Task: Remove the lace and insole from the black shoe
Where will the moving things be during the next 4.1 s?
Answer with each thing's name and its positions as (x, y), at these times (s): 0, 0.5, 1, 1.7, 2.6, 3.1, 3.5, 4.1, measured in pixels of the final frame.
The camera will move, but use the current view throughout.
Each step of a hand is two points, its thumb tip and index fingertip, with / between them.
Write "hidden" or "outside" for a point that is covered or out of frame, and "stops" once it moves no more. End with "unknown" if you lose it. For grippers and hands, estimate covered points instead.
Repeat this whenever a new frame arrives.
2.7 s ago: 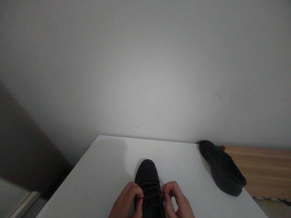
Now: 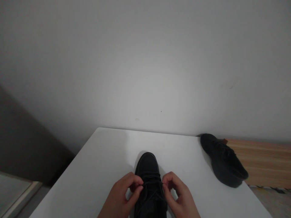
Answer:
black shoelace: (152, 185) (153, 186) (153, 187) (150, 182) (154, 197) (151, 185) (152, 184) (151, 178)
left hand: (140, 186)/(143, 188) (139, 190)/(143, 192) (141, 191)/(144, 185) (135, 182)/(140, 182) (145, 214)/outside (140, 182)/(144, 186) (140, 180)/(142, 184) (136, 179)/(141, 177)
right hand: (163, 181)/(163, 189) (162, 181)/(163, 186) (166, 184)/(162, 182) (164, 183)/(161, 179) (174, 199)/(167, 196) (163, 181)/(160, 185) (164, 179)/(163, 183) (166, 178)/(164, 177)

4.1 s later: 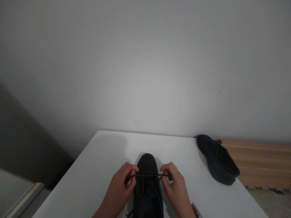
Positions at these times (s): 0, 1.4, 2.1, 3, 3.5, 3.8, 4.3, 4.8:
black shoelace: (149, 176) (149, 189) (149, 174) (99, 140) (124, 181) (126, 176) (130, 166) (130, 170)
left hand: (134, 177)/(139, 175) (146, 194)/(142, 208) (149, 166)/(150, 171) (69, 99)/(64, 108) (139, 156)/(142, 150) (151, 168)/(155, 162) (135, 179)/(136, 178) (127, 172)/(126, 179)

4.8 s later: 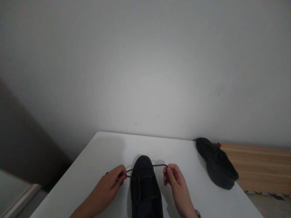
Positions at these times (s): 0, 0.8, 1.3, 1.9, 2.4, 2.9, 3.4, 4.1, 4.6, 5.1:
black shoe: (146, 189) (146, 189) (146, 189) (146, 189) (144, 190) (148, 190) (149, 188) (150, 189) (150, 187) (150, 184)
black shoelace: (129, 172) (124, 175) (100, 184) (74, 195) stops
left hand: (126, 174)/(124, 182) (127, 167)/(127, 172) unknown
right hand: (167, 166)/(165, 171) (139, 175)/(134, 178) (159, 175)/(157, 177) (158, 192)/(154, 178) (156, 187)/(148, 185) (149, 166)/(148, 169) (160, 200)/(159, 174) (167, 194)/(162, 178) (166, 195)/(161, 178) (164, 193)/(161, 178)

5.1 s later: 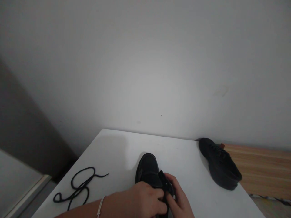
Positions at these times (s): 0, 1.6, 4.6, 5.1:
black shoe: (151, 180) (151, 189) (94, 144) (94, 144)
left hand: (159, 217)/(156, 217) (84, 213)/(96, 196) (95, 129)/(95, 127) unknown

